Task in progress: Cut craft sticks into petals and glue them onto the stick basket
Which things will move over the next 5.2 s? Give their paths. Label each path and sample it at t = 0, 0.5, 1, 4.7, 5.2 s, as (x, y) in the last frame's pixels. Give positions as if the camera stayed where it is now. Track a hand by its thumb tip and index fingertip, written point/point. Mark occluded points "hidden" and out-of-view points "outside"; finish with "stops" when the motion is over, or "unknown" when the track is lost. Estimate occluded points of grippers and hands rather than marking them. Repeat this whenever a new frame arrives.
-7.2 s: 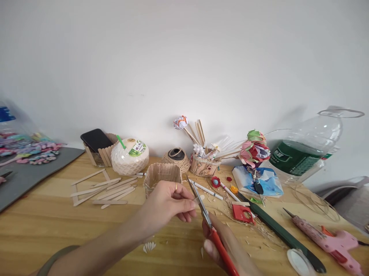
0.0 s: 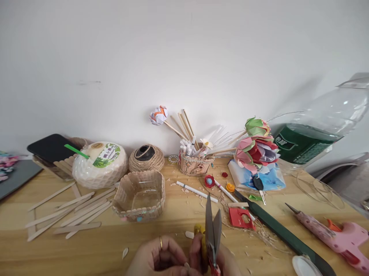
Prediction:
red and yellow handled scissors: hidden hidden (212, 254) (216, 239) (214, 252)
small wooden craft stick petal: hidden (186, 275) (183, 274) (164, 246) (182, 268)

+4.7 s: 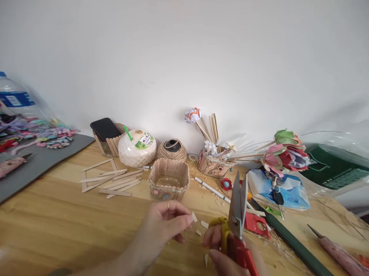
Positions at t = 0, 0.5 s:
red and yellow handled scissors: (236, 228) (234, 237)
small wooden craft stick petal: (194, 218) (204, 243)
left hand: (195, 216)/(192, 222) (202, 243)/(201, 249)

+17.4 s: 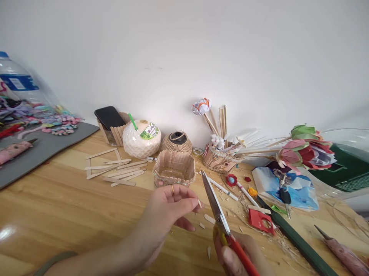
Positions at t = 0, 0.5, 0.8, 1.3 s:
left hand: (201, 199)/(197, 204) (198, 193)/(202, 199) (191, 182)/(196, 186) (195, 201)/(196, 201)

